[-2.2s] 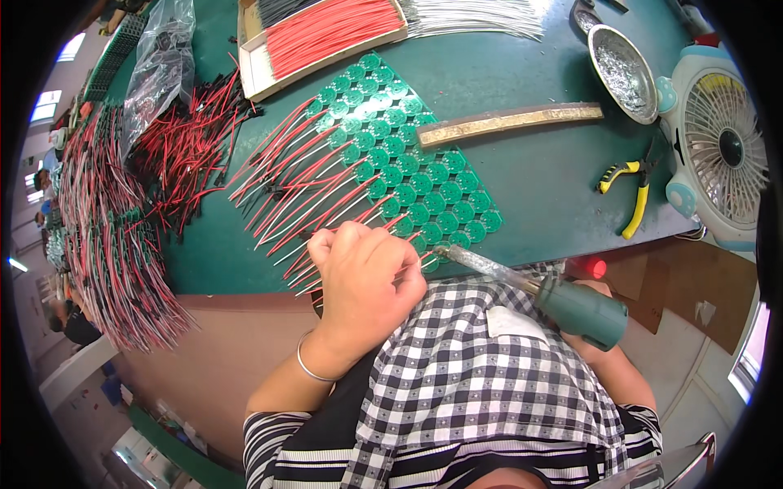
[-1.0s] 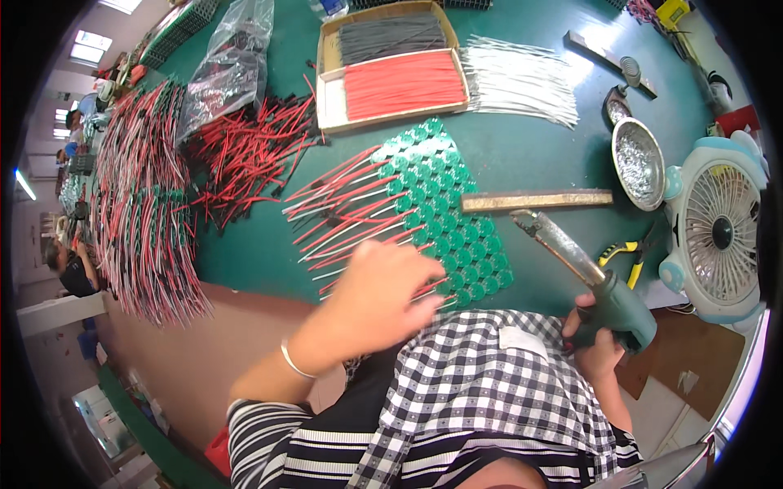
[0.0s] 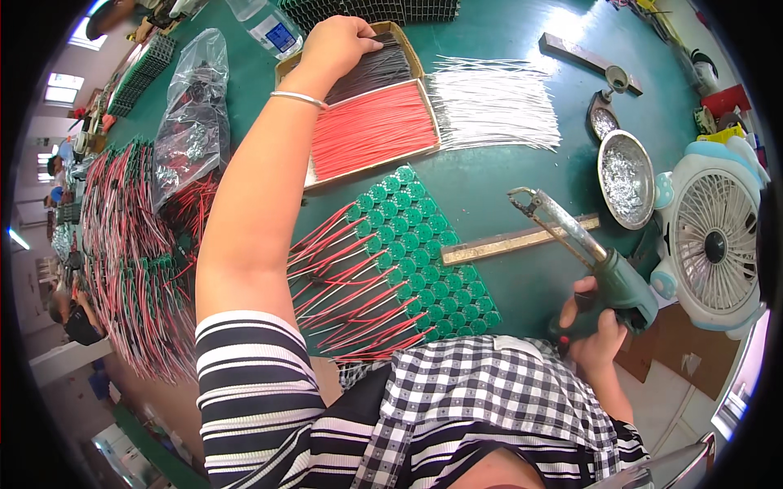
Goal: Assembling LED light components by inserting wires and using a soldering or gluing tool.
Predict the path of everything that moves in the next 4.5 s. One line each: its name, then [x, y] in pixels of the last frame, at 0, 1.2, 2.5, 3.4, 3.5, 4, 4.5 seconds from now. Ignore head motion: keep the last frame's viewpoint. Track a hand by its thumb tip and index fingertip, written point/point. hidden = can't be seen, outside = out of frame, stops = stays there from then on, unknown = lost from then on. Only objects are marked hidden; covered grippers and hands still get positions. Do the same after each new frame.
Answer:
green soldering gun: [612, 269] [629, 257] [532, 277] [506, 298] [510, 295] [535, 298] [517, 311]
bunch of black wires: [382, 46] hidden [285, 303] [285, 304] [285, 304] [283, 306] [291, 310]
left hand: [375, 43]/[371, 35] [430, 148]/[442, 139] [367, 261]/[372, 252] [369, 264]/[375, 253] [368, 264]/[376, 254] [369, 266]/[375, 259] [378, 275]/[385, 268]
right hand: [609, 313]/[598, 268] [617, 299]/[606, 257] [526, 330]/[517, 290] [503, 338]/[507, 301] [506, 337]/[509, 298] [521, 340]/[520, 307] [514, 341]/[514, 320]

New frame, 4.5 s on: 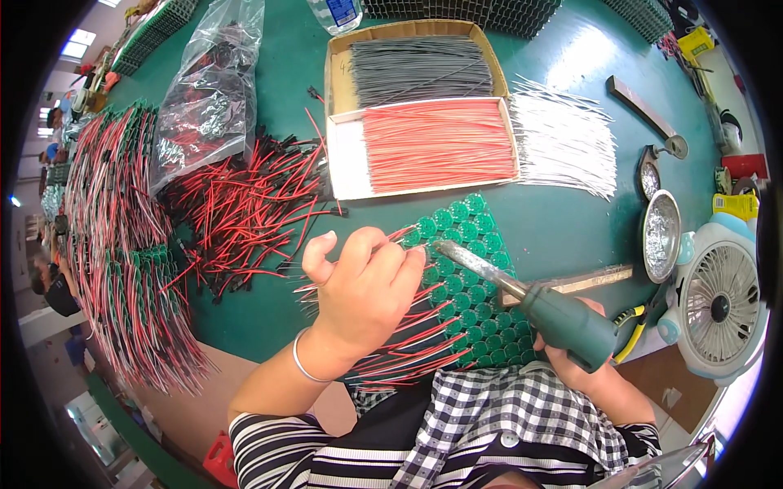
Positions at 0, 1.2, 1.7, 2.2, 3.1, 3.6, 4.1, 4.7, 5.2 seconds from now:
green soldering gun: [543, 307] [547, 320] [543, 321] [567, 328] [547, 323] [552, 331] [540, 331] [558, 333] [540, 332]
bunch of black wires: [310, 296] [313, 307] [314, 306] [314, 318] [324, 317] [332, 325] [335, 323] [338, 331] [342, 332]
left hand: [408, 262]/[418, 255] [413, 280]/[422, 273] [415, 278]/[425, 272] [416, 286]/[425, 283] [421, 287]/[431, 283] [427, 298]/[436, 294] [429, 297]/[437, 290] [430, 304]/[439, 298] [434, 305]/[440, 301]
right hand: [540, 336]/[538, 315] [545, 347]/[541, 340] [545, 347]/[541, 336] [559, 358]/[552, 350] [546, 347]/[541, 338] [552, 354]/[547, 347] [542, 356]/[541, 343] [552, 358]/[546, 347] [539, 359]/[543, 338]

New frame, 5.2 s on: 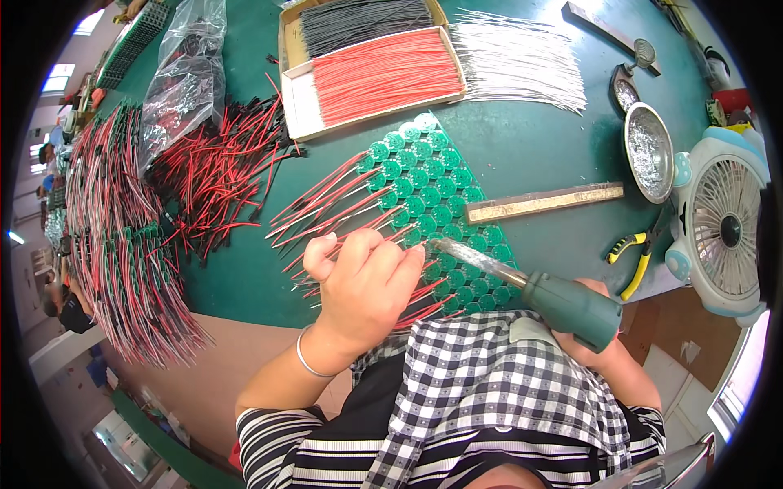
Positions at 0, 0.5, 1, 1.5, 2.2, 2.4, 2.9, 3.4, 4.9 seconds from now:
green soldering gun: [544, 293] [561, 287] [551, 306] [538, 299] [554, 312] [548, 310] [558, 308] [566, 316] [560, 325]
bunch of black wires: [311, 290] [313, 287] [320, 299] [321, 297] [331, 310] [332, 311] [332, 310] [340, 317] [353, 325]
left hand: [410, 260]/[416, 254] [411, 256]/[417, 250] [413, 268]/[423, 264] [416, 264]/[423, 261] [423, 280]/[433, 277] [424, 280]/[432, 277] [424, 277]/[428, 277] [428, 290]/[435, 282] [438, 299]/[448, 296]
right hand: [547, 326]/[548, 300] [552, 319]/[546, 305] [546, 333]/[538, 319] [541, 328]/[539, 308] [550, 333]/[543, 322] [547, 335]/[540, 320] [547, 332]/[544, 315] [552, 339]/[547, 326] [554, 348]/[552, 332]

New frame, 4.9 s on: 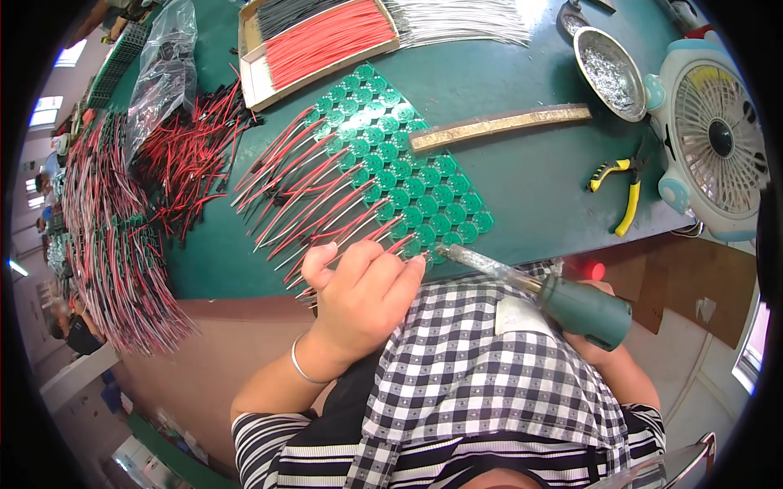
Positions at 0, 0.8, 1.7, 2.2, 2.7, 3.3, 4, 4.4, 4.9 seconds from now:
green soldering gun: [559, 298] [566, 285] [622, 188] [642, 159] [651, 171] [658, 174] [667, 164] [534, 41] [541, 40]
bunch of white wires: hidden hidden hidden hidden hidden [481, 1] [500, 2] [521, 187] [205, 151]
left hand: [406, 270]/[416, 265] [406, 266]/[416, 260] [289, 216]/[291, 210] outside outside [480, 10]/[472, 1] [477, 3]/[489, 3] [510, 196]/[507, 188] [271, 150]/[279, 132]
right hand: [555, 327]/[550, 307] [557, 311]/[553, 296] [626, 233]/[594, 195] [647, 201]/[618, 171] [645, 207]/[628, 173] [653, 210]/[634, 178] [665, 198]/[646, 167] [531, 119]/[567, 71] [589, 104]/[568, 20]

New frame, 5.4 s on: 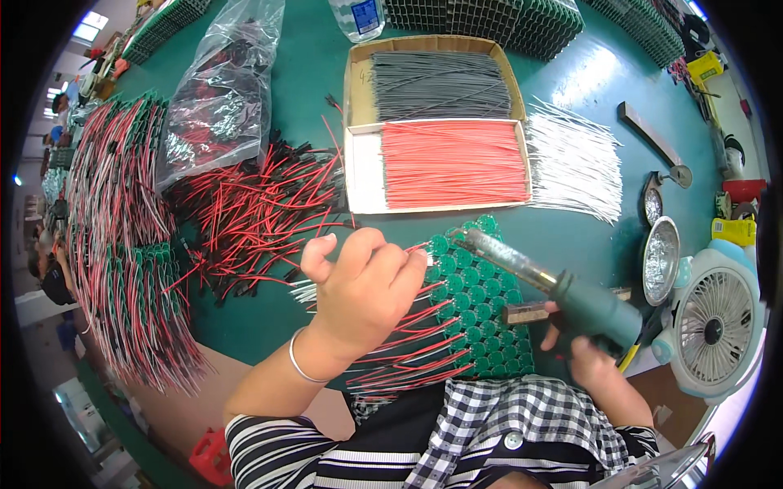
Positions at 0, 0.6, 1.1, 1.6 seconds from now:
green soldering gun: [575, 297] [546, 322] [553, 325] [563, 331]
bunch of white wires: [313, 289] [316, 295] [318, 300] [311, 306]
left hand: [409, 265]/[418, 257] [412, 273]/[422, 260] [414, 277]/[425, 267] [409, 287]/[424, 279]
right hand: [563, 333]/[549, 306] [541, 351]/[538, 324] [543, 357]/[537, 331] [557, 380]/[544, 331]

